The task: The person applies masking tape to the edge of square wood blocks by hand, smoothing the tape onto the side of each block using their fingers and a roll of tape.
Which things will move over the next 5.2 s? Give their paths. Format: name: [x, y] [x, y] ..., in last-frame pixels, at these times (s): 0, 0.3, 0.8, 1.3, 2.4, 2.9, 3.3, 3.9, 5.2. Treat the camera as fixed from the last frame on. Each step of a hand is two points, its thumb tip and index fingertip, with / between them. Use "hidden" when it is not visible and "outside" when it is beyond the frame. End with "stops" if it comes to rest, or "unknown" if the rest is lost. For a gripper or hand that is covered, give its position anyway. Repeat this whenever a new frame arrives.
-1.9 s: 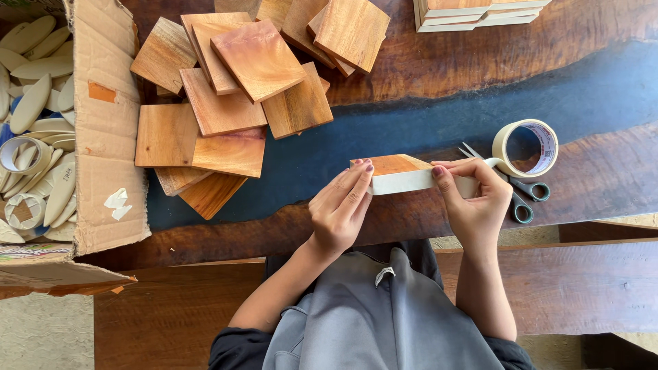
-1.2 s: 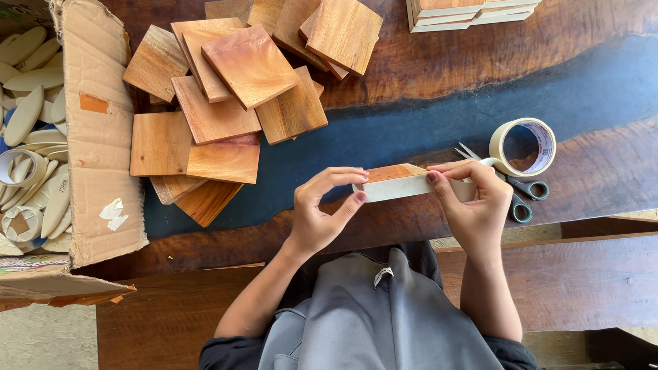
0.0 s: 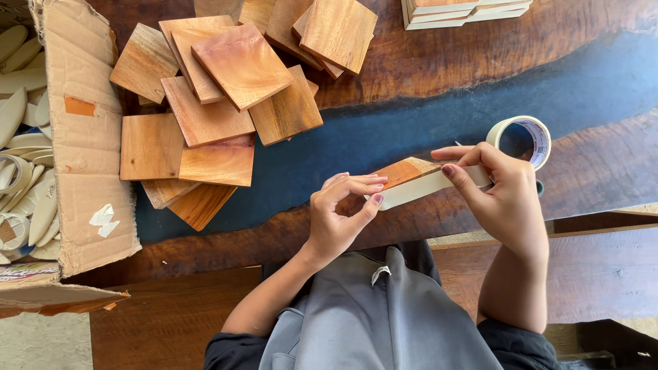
left hand: [380, 195]/[377, 198] [386, 200]/[383, 206] [394, 209]/[392, 208] [394, 208]/[392, 210] [392, 207]/[390, 206] [392, 206]/[390, 206] [386, 200]/[383, 201] [376, 203]/[379, 197] [377, 206]/[408, 150]
right hand: [446, 165]/[462, 181] [448, 162]/[457, 176] [446, 159]/[454, 172] [444, 159]/[451, 171] [439, 156]/[447, 167] [439, 156]/[445, 167] [429, 146]/[436, 156] [414, 143]/[424, 151] [421, 141]/[429, 149]

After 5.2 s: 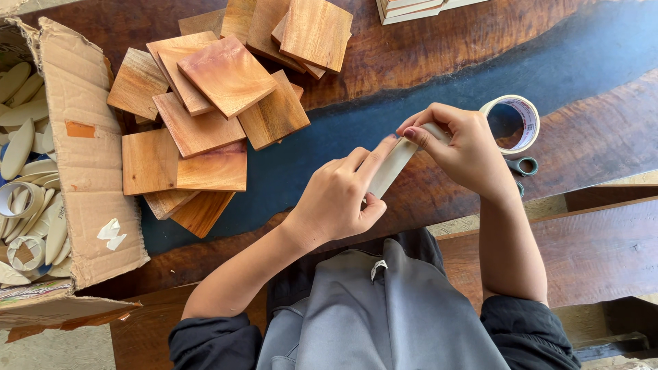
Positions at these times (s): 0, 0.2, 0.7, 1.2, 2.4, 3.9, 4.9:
square wood block with taped edges: [387, 170] [388, 170] [389, 162] [389, 160] [388, 166] [386, 200] [397, 219]
left hand: [368, 197]/[391, 140] [370, 196]/[393, 147] [390, 202]/[408, 161] [392, 203]/[406, 163] [380, 202]/[399, 138] [386, 248]/[409, 168] [403, 265]/[424, 187]
right hand: [402, 129]/[412, 137] [404, 128]/[415, 136] [409, 129]/[416, 136] [407, 128]/[415, 138] [399, 124]/[408, 130] [436, 176]/[440, 174] [427, 181]/[431, 178]

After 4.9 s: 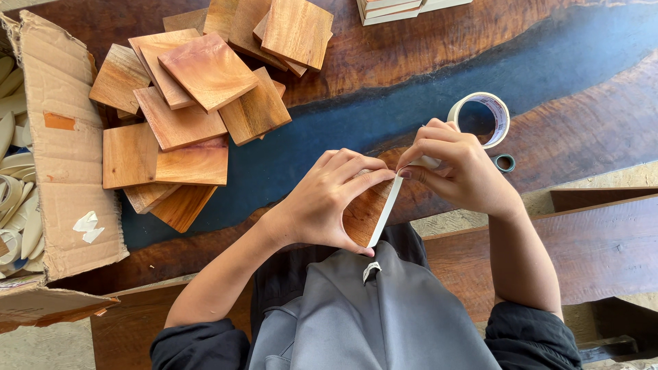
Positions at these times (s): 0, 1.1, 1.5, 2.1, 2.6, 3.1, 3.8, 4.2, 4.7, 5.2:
square wood block with taped edges: [369, 209] [370, 209] [370, 209] [369, 209] [372, 208] [371, 214] [367, 212] [370, 216] [368, 224] [369, 229]
left hand: [376, 255]/[394, 177] [374, 250]/[393, 176] [375, 252]/[393, 178] [375, 250]/[393, 176] [382, 251]/[394, 173] [382, 256]/[398, 181] [382, 250]/[390, 176] [385, 262]/[395, 183] [382, 271]/[392, 189] [385, 280]/[400, 194]
right hand: [399, 173]/[403, 169] [401, 173]/[403, 169] [399, 174]/[402, 169] [397, 171]/[400, 168] [397, 168]/[402, 166] [386, 178]/[383, 157] [390, 277]/[371, 255] [402, 256]/[379, 234] [403, 277]/[380, 251] [417, 242]/[395, 208]

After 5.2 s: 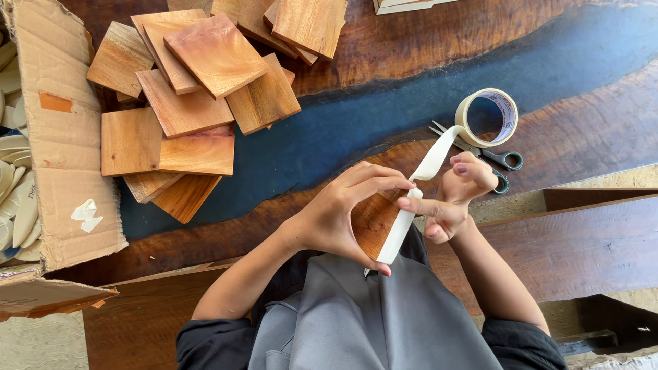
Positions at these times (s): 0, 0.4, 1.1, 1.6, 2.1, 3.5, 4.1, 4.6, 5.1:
square wood block with taped edges: [381, 223] [382, 221] [384, 213] [380, 202] [380, 194] [378, 213] [382, 195] [375, 196] [371, 199]
roll of masking tape: [486, 117] [486, 117] [486, 117] [486, 117] [486, 117] [486, 117] [466, 121] [464, 126] [460, 125]
left hand: [397, 275]/[415, 188] [396, 273]/[412, 185] [401, 257]/[409, 177] [398, 235]/[397, 164] [394, 222]/[393, 153] [371, 239]/[416, 199] [390, 222]/[398, 194] [389, 224]/[395, 191] [376, 224]/[398, 196]
right hand: [425, 236]/[403, 201] [450, 236]/[418, 189] [418, 250]/[399, 214] [403, 261]/[394, 230] [390, 224]/[396, 209] [413, 183]/[404, 168] [420, 184]/[416, 166] [411, 197]/[413, 179] [403, 193]/[405, 171]

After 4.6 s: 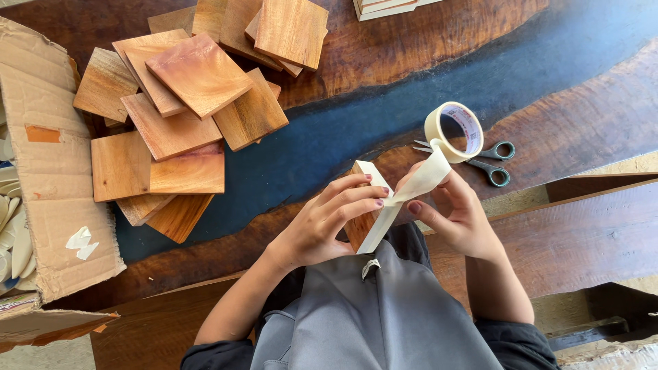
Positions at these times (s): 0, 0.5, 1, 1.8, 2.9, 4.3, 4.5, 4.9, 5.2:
square wood block with taped edges: [368, 209] [363, 212] [359, 220] [352, 220] [362, 209] [286, 216] [265, 222] [282, 223] [288, 221]
roll of masking tape: [453, 132] [450, 132] [437, 137] [438, 138] [438, 138] [438, 138] [405, 187] [421, 135] [442, 107]
left hand: [385, 235]/[386, 204] [372, 235]/[390, 209] [368, 254]/[377, 187] [361, 271]/[361, 171] [348, 241]/[382, 220] [303, 263]/[300, 177] [280, 268]/[283, 183] [296, 260]/[297, 179] [309, 251]/[293, 178]
right hand: [404, 207]/[405, 189] [396, 203]/[396, 182] [380, 193]/[396, 171] [373, 194]/[394, 173] [400, 191]/[396, 186] [416, 266]/[398, 271] [415, 199]/[403, 182] [440, 113]/[433, 108] [469, 88]/[452, 74]

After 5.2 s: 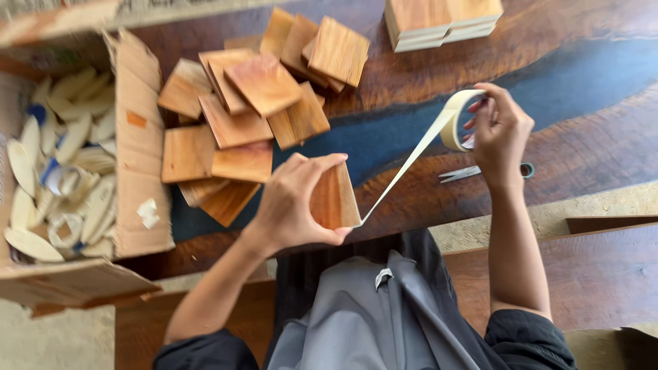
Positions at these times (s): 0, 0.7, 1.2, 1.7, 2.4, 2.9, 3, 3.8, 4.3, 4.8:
square wood block with taped edges: [332, 198] [378, 217] [369, 223] [386, 188] [384, 192] [397, 170] [395, 174] [392, 179] stops
roll of masking tape: [466, 120] [549, 82] [536, 117] [520, 85] [571, 64] [553, 94] stops
left hand: [346, 229]/[341, 159] [386, 249]/[388, 185] [377, 258]/[385, 185] [391, 211]/[401, 151] [390, 227]/[398, 154] [384, 200]/[429, 137] [381, 205]/[426, 146] [376, 203]/[411, 156] [373, 205]/[407, 173] [373, 207]/[408, 176]
right hand: [491, 100]/[475, 89] [542, 81]/[543, 76] [562, 99]/[553, 113] [544, 81]/[543, 95] [588, 79]/[579, 92] [466, 141]/[454, 124] [443, 154]/[435, 144] [418, 172]/[428, 170] [415, 169]/[430, 168] [415, 167]/[430, 169]

